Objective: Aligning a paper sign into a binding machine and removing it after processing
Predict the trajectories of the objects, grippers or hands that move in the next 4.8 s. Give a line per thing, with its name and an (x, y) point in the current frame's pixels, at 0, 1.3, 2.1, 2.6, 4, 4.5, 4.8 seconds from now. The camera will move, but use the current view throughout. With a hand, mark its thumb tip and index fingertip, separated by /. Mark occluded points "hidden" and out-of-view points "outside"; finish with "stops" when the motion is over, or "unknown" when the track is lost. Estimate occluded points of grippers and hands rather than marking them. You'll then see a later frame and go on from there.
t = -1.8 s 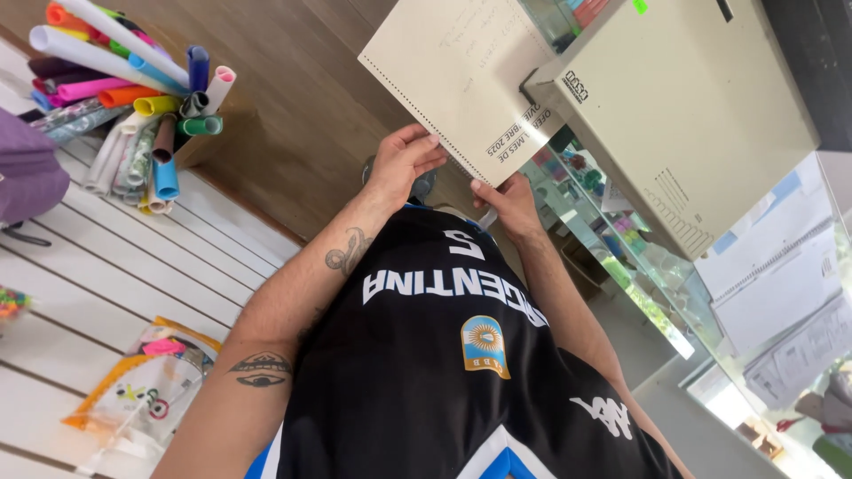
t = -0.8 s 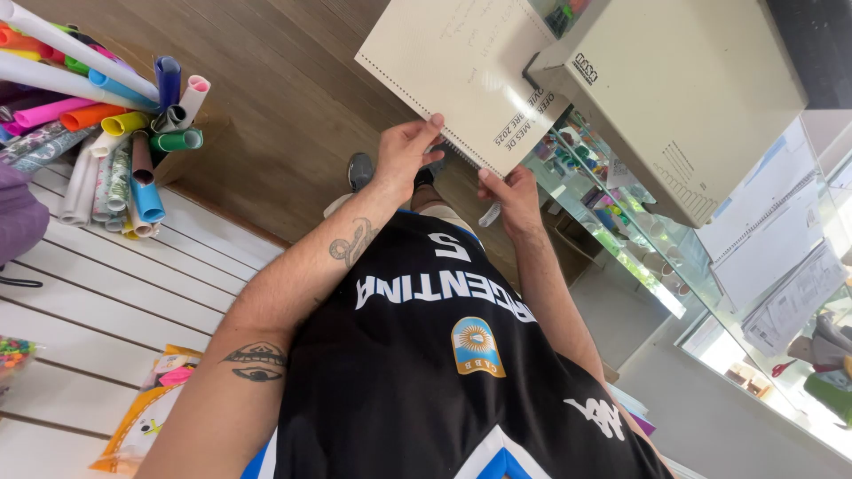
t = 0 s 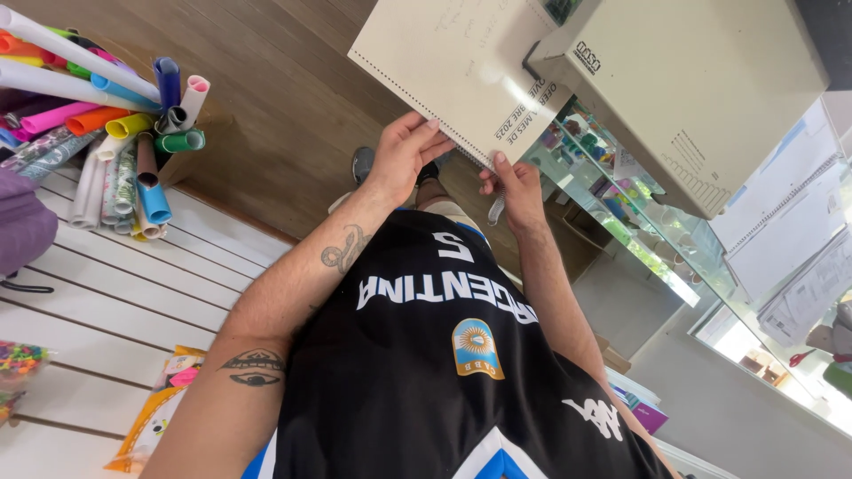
left hand: (438, 118)/(444, 108) (443, 118)/(439, 121) (424, 110)/(429, 114) (429, 101)/(434, 123) (433, 117)/(431, 117) (424, 111)/(430, 115) (426, 103)/(426, 122)
right hand: (498, 151)/(481, 174) (494, 159)/(489, 178) (483, 167)/(488, 166) (489, 156)/(486, 171) (481, 149)/(482, 149) (474, 159)/(481, 149) (480, 148)/(481, 149)

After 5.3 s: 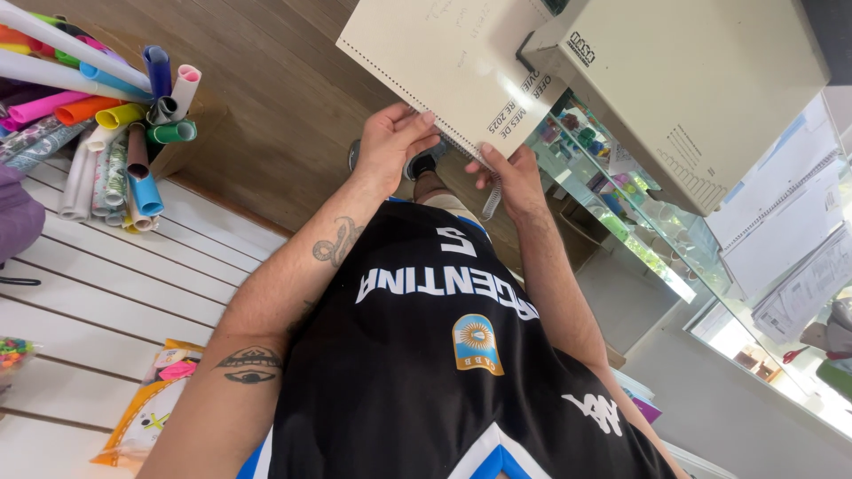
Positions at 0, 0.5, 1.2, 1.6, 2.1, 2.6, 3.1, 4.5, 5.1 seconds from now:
left hand: (433, 114)/(430, 106) (413, 100)/(420, 96) (417, 98)/(425, 96) (420, 92)/(427, 95) (425, 99)/(426, 91) (409, 100)/(412, 99) (409, 105)/(417, 96) (426, 109)/(421, 95) (411, 90)/(417, 95)
right hand: (477, 146)/(480, 144) (469, 154)/(483, 144) (483, 140)/(482, 142) (481, 149)/(486, 140) (483, 143)/(489, 138) (476, 157)/(490, 142) (477, 156)/(493, 142) (487, 147)/(474, 163) (484, 156)/(481, 160)

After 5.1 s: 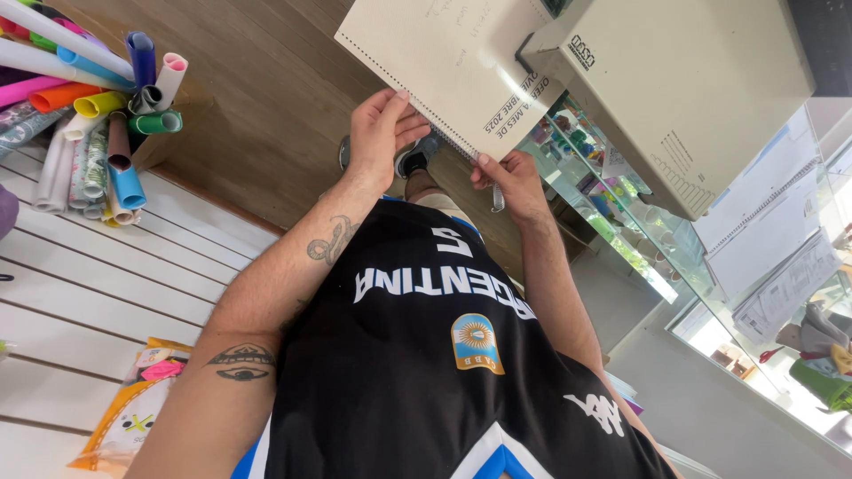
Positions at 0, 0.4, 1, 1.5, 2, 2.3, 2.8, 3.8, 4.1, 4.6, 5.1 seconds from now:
left hand: (408, 90)/(414, 95) (414, 88)/(406, 100) (419, 84)/(415, 81) (420, 101)/(419, 90) (415, 94)/(415, 94) (413, 92)/(422, 92) (397, 94)/(404, 88) (413, 89)/(416, 86) (428, 103)/(415, 94) (441, 123)/(433, 111) (419, 109)/(416, 98)
right hand: (479, 158)/(475, 161) (476, 158)/(471, 162) (475, 160)/(472, 163) (478, 156)/(471, 168) (469, 170)/(477, 146) (481, 151)/(468, 173) (479, 153)/(469, 169) (482, 150)/(485, 145) stops

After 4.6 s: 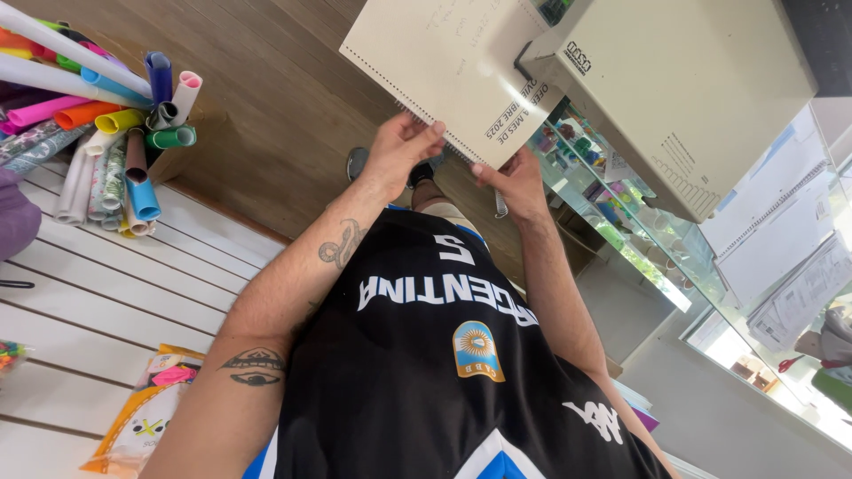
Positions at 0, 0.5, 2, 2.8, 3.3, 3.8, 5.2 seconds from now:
left hand: (444, 129)/(437, 118) (423, 117)/(420, 106) (465, 152)/(457, 136) (405, 91)/(409, 87) (404, 82)/(405, 97) (419, 102)/(422, 96) (395, 88)/(399, 81)

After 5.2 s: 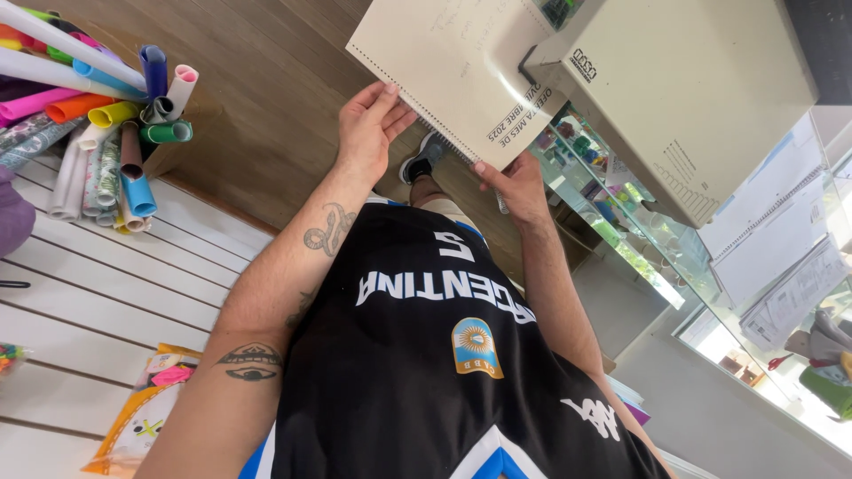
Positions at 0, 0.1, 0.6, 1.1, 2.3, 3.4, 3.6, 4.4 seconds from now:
left hand: (395, 90)/(400, 83) (396, 92)/(402, 82) (421, 101)/(426, 89) (447, 131)/(443, 123) (402, 75)/(402, 89) (403, 96)/(402, 86) (396, 86)/(397, 98) (391, 81)/(398, 80)

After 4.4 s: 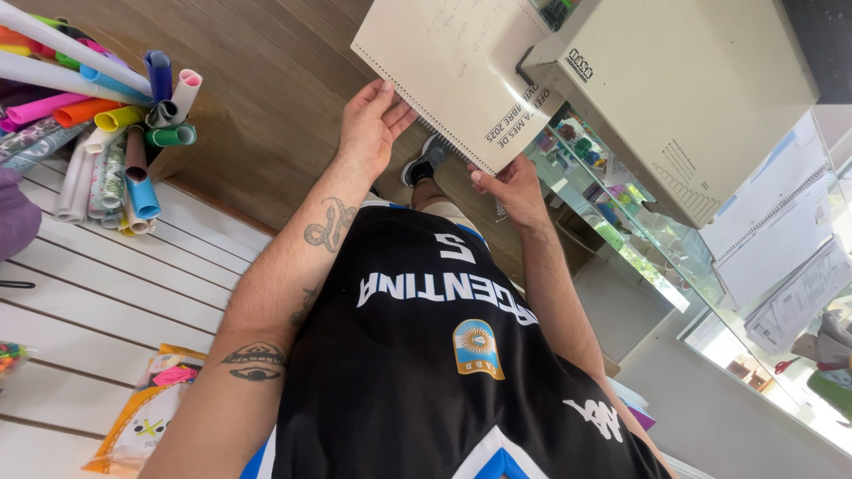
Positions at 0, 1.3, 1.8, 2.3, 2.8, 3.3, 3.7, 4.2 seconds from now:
left hand: (390, 83)/(396, 82) (452, 138)/(448, 127) (482, 162)/(474, 151) (430, 105)/(432, 112) (379, 77)/(384, 72) (385, 75)/(387, 73) (399, 68)/(387, 84) (469, 153)/(460, 144)
right hand: (472, 174)/(480, 153) (481, 158)/(480, 157) (483, 161)/(492, 152) (477, 167)/(490, 154) (483, 164)/(487, 148) (483, 163)/(488, 149) (476, 175)/(487, 148) (469, 171)/(483, 154)

